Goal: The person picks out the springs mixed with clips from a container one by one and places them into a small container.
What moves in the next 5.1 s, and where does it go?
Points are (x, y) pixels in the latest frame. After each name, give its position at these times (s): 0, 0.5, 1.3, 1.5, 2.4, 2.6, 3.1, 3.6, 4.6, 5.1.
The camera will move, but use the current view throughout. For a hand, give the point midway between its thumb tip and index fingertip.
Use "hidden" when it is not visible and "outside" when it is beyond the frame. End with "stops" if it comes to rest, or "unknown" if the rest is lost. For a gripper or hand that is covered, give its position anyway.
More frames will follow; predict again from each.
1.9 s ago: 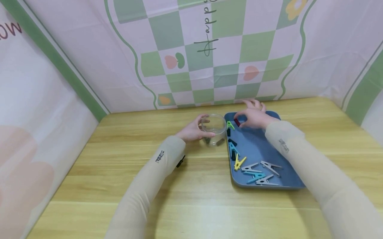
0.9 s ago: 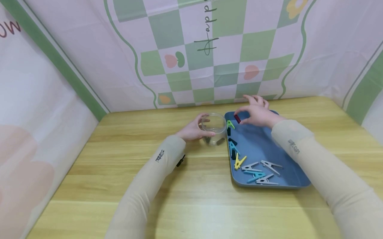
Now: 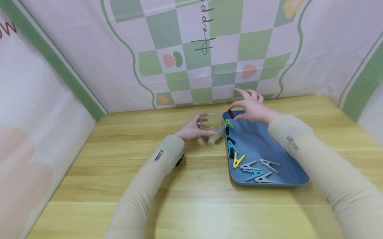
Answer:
red spring: (231, 114) (223, 114) (212, 116) (212, 116) (208, 127) stops
right hand: (240, 115) (232, 114) (221, 116) (221, 117) (224, 114) (225, 114) (231, 118) (237, 121) (238, 130) (237, 131)

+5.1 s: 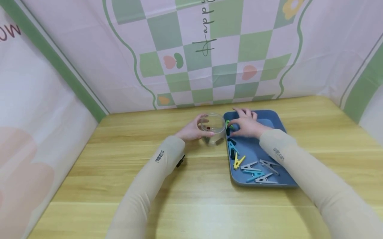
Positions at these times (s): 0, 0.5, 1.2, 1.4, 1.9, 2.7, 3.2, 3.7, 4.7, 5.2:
dark green spring: (228, 131) (228, 131) (228, 132) (228, 132) (229, 131) (230, 130) (231, 128) (232, 126) (234, 122) (235, 119)
right hand: (238, 131) (237, 132) (237, 132) (237, 132) (237, 131) (239, 130) (240, 129) (242, 127) (244, 122) (244, 120)

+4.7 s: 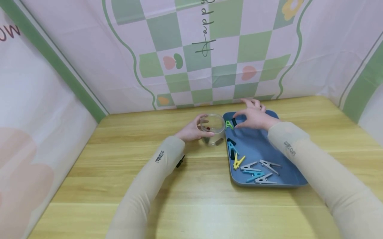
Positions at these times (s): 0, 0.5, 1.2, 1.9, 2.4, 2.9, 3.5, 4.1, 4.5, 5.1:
dark green spring: (234, 122) (234, 120) (231, 118) (227, 116) (221, 116) (216, 117) (214, 121) (213, 139) stops
right hand: (243, 123) (243, 120) (241, 119) (235, 117) (230, 117) (226, 118) (224, 121) (227, 120) (228, 119) unknown

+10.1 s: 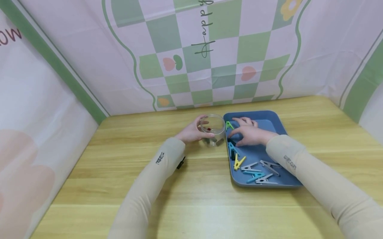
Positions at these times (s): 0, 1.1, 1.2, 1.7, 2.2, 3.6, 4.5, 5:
dark green spring: (232, 141) (233, 140) (233, 140) (234, 138) (234, 135) (234, 127) (226, 121) (222, 119)
right hand: (241, 142) (242, 141) (242, 141) (242, 139) (243, 136) (243, 128) (235, 121) (231, 120)

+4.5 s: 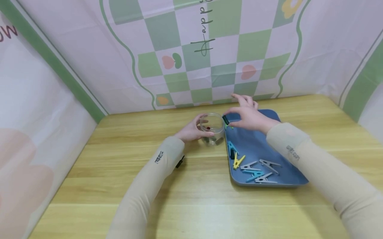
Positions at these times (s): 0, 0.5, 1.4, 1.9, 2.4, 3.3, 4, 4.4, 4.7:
dark green spring: (226, 120) (222, 118) (213, 117) (212, 118) (212, 123) (217, 137) stops
right hand: (235, 120) (231, 119) (223, 117) (221, 118) (220, 118) (226, 118) (231, 120) (234, 126) (235, 129)

